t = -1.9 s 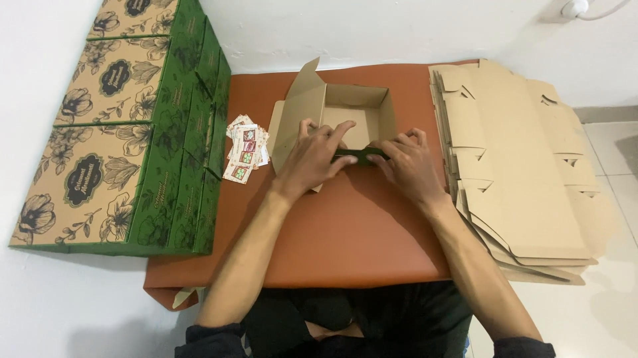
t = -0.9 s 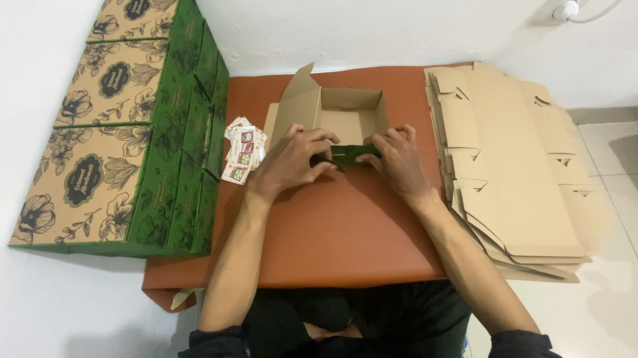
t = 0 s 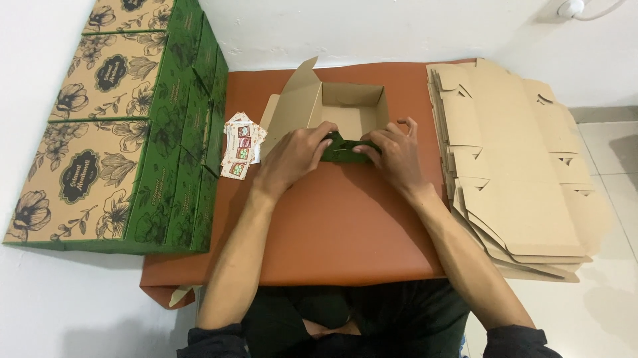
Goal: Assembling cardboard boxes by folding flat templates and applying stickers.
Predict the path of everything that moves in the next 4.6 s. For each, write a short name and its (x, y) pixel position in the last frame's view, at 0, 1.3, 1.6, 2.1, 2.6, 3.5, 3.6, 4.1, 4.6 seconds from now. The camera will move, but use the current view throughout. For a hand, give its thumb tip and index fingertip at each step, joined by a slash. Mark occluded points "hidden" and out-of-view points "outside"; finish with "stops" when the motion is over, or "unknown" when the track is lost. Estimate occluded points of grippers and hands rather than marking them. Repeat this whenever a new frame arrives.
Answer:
green and tan floral cardboard box: (342, 122) (341, 122) (342, 122) (354, 140) (353, 143) (353, 144) (354, 144) (357, 141) (360, 148)
printed sticker card: (239, 152) (239, 152) (239, 152) (239, 152) (260, 140) (329, 99) (327, 101) (255, 108) (361, 130)
left hand: (326, 144)/(332, 135) (341, 145)/(339, 149) (339, 144)/(338, 149) (299, 129)/(313, 110) (255, 153)/(252, 139) (315, 113)/(325, 104) (317, 115)/(327, 103) (254, 116)/(258, 109) (365, 149)/(366, 140)
right hand: (358, 147)/(364, 141) (351, 149)/(354, 140) (352, 148)/(356, 146) (376, 135)/(375, 136) (383, 143)/(386, 156) (387, 132)/(380, 115) (386, 132)/(380, 115) (389, 129)/(381, 118) (384, 132)/(384, 121)

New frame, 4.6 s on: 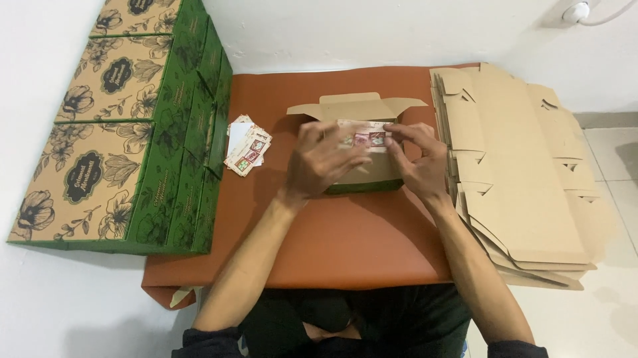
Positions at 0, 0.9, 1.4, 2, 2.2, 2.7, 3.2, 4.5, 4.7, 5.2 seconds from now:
green and tan floral cardboard box: (363, 154) (361, 149) (359, 154) (362, 140) (363, 142) stops
printed sticker card: (362, 137) (340, 152) stops
left hand: (367, 155)/(368, 146) (306, 118)/(297, 103) (306, 116)/(292, 126) (307, 120)/(308, 113) (311, 130)/(315, 94) (320, 131)/(330, 108) (325, 143)/(334, 115) (330, 148)/(333, 111) stops
right hand: (387, 138)/(386, 127) (404, 125)/(402, 107) (419, 119)/(422, 107) (416, 123)/(419, 118) (421, 130)/(424, 107) (412, 132)/(416, 111) (408, 138)/(402, 112) (419, 123)/(415, 100) (413, 131)/(404, 113) (407, 140)/(406, 106)

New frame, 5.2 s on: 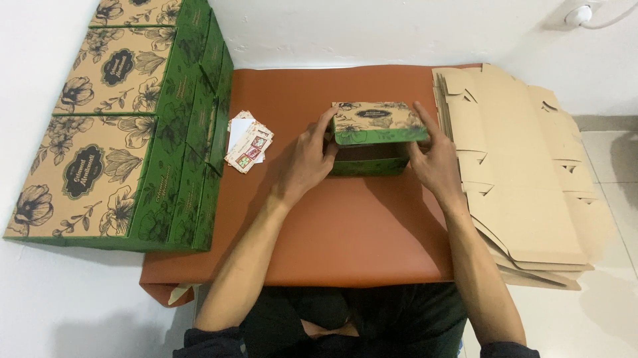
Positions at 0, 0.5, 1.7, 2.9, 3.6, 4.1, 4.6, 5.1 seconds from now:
left hand: (333, 143)/(338, 108) (336, 143)/(339, 108) (333, 148)/(337, 108) (337, 150)/(334, 106) (331, 159)/(336, 106) (343, 170)/(348, 112) (343, 148)/(355, 131) (343, 151)/(355, 136)
right hand: (413, 137)/(413, 103) (419, 120)/(421, 102) (402, 141)/(410, 113) (403, 149)/(406, 103) (397, 161)/(393, 119) (397, 170)/(386, 133) (387, 157)/(380, 140) (385, 162)/(377, 145)

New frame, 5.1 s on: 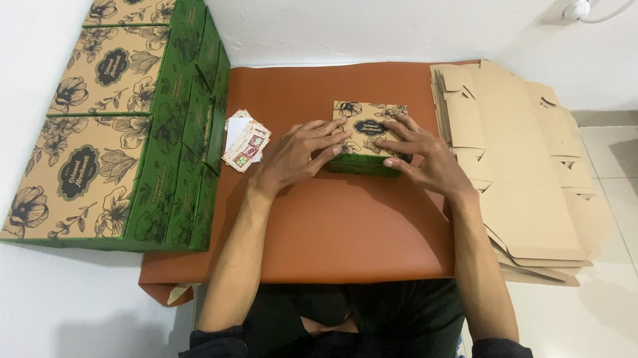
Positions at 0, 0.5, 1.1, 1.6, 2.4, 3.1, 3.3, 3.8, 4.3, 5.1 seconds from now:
green and tan floral cardboard box: (368, 137) (368, 138) (369, 138) (369, 137) (360, 111) (278, 71) (271, 70) (277, 61) (274, 66) (248, 66)
pile of printed sticker cards: (245, 140) (245, 140) (245, 140) (245, 140) (245, 140) (245, 140) (245, 140) (245, 140) (238, 148) (254, 153)
left hand: (340, 149)/(352, 134) (350, 170)/(356, 135) (349, 169)/(363, 142) (352, 169)/(362, 136) (346, 147)/(349, 115) (300, 124)/(285, 87) (298, 131)/(280, 89) (295, 133)/(271, 94) (270, 114)/(240, 106) (287, 123)/(264, 87)
right hand: (383, 160)/(374, 143) (372, 171)/(373, 142) (366, 169)/(365, 135) (363, 172)/(364, 134) (379, 133)/(380, 118) (296, 108)/(292, 73) (291, 97)/(286, 68) (292, 90)/(293, 71) (290, 89)/(287, 70) (276, 111)/(268, 64)

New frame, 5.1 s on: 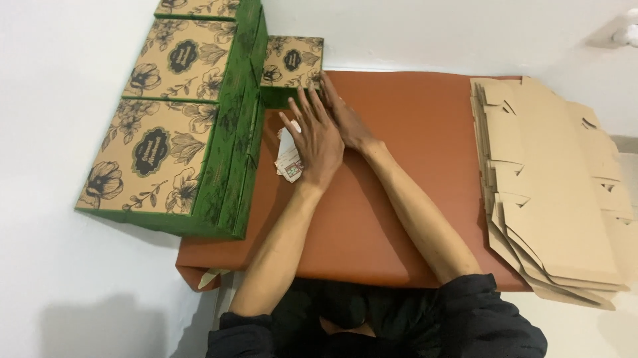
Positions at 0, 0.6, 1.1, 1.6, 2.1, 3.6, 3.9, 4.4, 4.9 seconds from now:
flat cardboard box template: hidden (563, 187) (563, 187) (563, 187) (556, 187) (389, 126) (387, 128) (392, 126) (396, 126)
left hand: (328, 126)/(312, 89) (356, 131)/(355, 103) (364, 138)/(362, 113) (363, 141)/(364, 118) (361, 142)/(363, 118) (352, 143)/(335, 107) (351, 147)/(335, 107) (388, 176)/(383, 145) (391, 177)/(388, 148)
right hand: (318, 113)/(317, 68) (444, 118)/(445, 109) (616, 178)/outside (517, 143)/(541, 150) (472, 152)/(517, 156) (387, 133)/(390, 111) (438, 152)/(438, 141) (446, 139)/(446, 125) (432, 167)/(426, 147)

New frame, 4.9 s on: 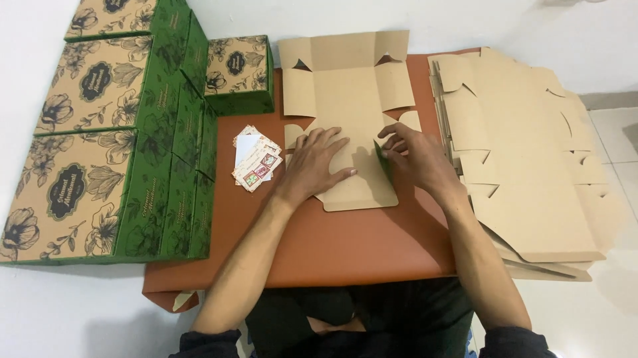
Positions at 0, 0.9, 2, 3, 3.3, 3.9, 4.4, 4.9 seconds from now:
left hand: (353, 172)/(347, 142) (355, 175)/(358, 157) (353, 176)/(357, 158) (353, 177)/(356, 159) (354, 176)/(357, 158) (354, 176)/(357, 158) (334, 148)/(337, 138) (316, 125)/(318, 145)
right hand: (390, 157)/(383, 137) (388, 168)/(383, 152) (390, 184)/(391, 170) (390, 183)/(396, 171) (388, 175)/(392, 168) (396, 182)/(392, 176) (378, 175)/(381, 173) (379, 178)/(374, 160)

